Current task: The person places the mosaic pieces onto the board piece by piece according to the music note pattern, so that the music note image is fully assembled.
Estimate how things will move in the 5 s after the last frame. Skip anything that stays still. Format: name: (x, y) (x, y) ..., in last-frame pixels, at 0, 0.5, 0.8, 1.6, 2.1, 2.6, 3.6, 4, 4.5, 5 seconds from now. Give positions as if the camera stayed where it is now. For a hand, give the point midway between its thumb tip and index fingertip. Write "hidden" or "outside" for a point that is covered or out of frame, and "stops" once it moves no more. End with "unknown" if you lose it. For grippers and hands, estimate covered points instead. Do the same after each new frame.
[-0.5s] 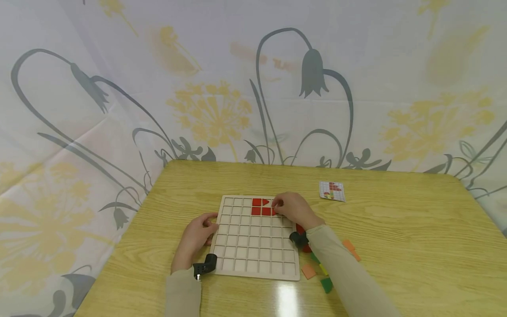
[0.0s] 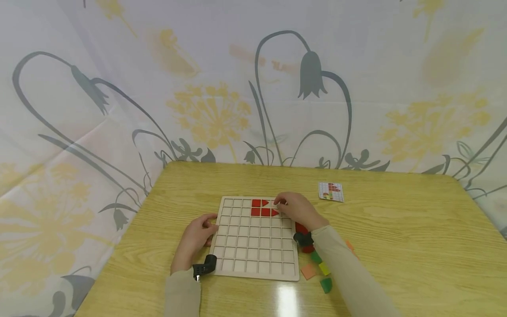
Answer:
right hand: (277, 205) (285, 207) (292, 208) (304, 221) (310, 224) (304, 231) (307, 227) (307, 222) (305, 225) (298, 223)

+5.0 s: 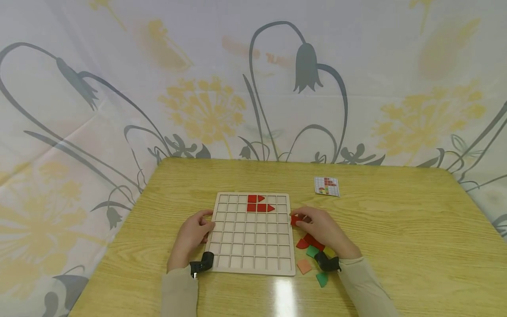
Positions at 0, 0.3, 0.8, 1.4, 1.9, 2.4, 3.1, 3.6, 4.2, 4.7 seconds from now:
red square tile: (295, 220) (292, 222) (287, 221) (280, 224) (271, 222) (260, 220) (253, 216) stops
right hand: (295, 219) (292, 221) (287, 219) (280, 221) (271, 218) (261, 218) (255, 212) (254, 214) (257, 216) (270, 215)

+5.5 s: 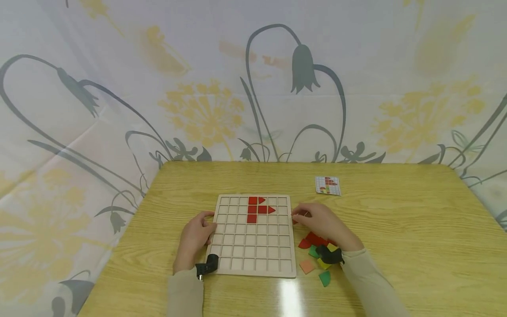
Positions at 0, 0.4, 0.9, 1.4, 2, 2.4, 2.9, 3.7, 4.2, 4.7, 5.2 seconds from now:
red square tile: (311, 238) (311, 238) (311, 238) (310, 236) (308, 232) (307, 230) (308, 227) (297, 222) (280, 221) (266, 220) (263, 217)
right hand: (294, 216) (302, 221) (309, 229) (309, 235) (308, 233) (308, 230) (305, 228) (297, 222) (281, 220) (267, 216) (265, 214)

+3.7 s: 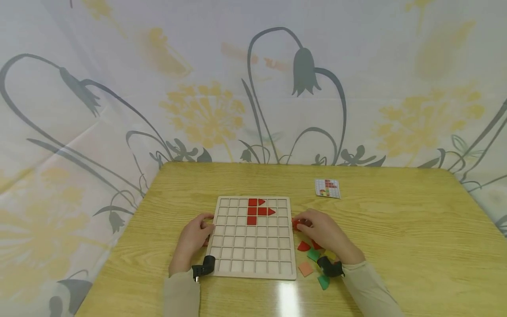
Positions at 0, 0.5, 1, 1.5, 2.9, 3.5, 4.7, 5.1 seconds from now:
red square tile: (296, 225) (280, 223) (266, 221) stops
right hand: (296, 224) (280, 222) (267, 218) (265, 216) (270, 219) (285, 220) (313, 232) (315, 236)

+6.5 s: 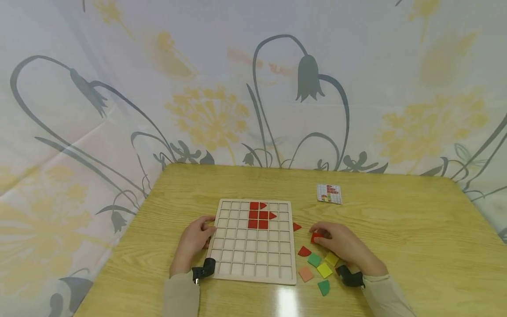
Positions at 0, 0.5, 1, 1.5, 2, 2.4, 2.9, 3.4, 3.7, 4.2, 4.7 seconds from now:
red square tile: (315, 238) (308, 236) (293, 229) (284, 227) (279, 224) (275, 223) stops
right hand: (312, 235) (306, 233) (292, 226) (285, 224) (281, 220) (278, 219) (277, 222) (281, 217) (287, 215) (294, 215) (296, 223)

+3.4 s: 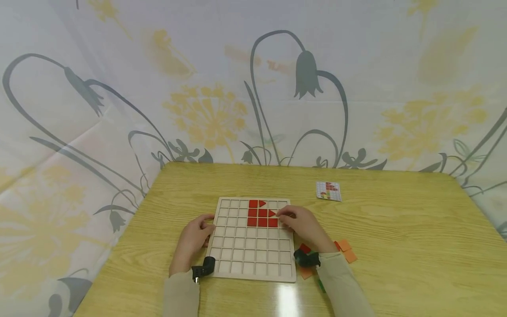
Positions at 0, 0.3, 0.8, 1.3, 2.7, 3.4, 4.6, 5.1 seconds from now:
red triangle tile: (296, 225) (296, 225) (296, 225) (296, 222) (296, 222) (293, 220) (287, 217) (284, 219)
right hand: (280, 215) (286, 213) (293, 213) (296, 221) (294, 223) (290, 220) (286, 216) (283, 218)

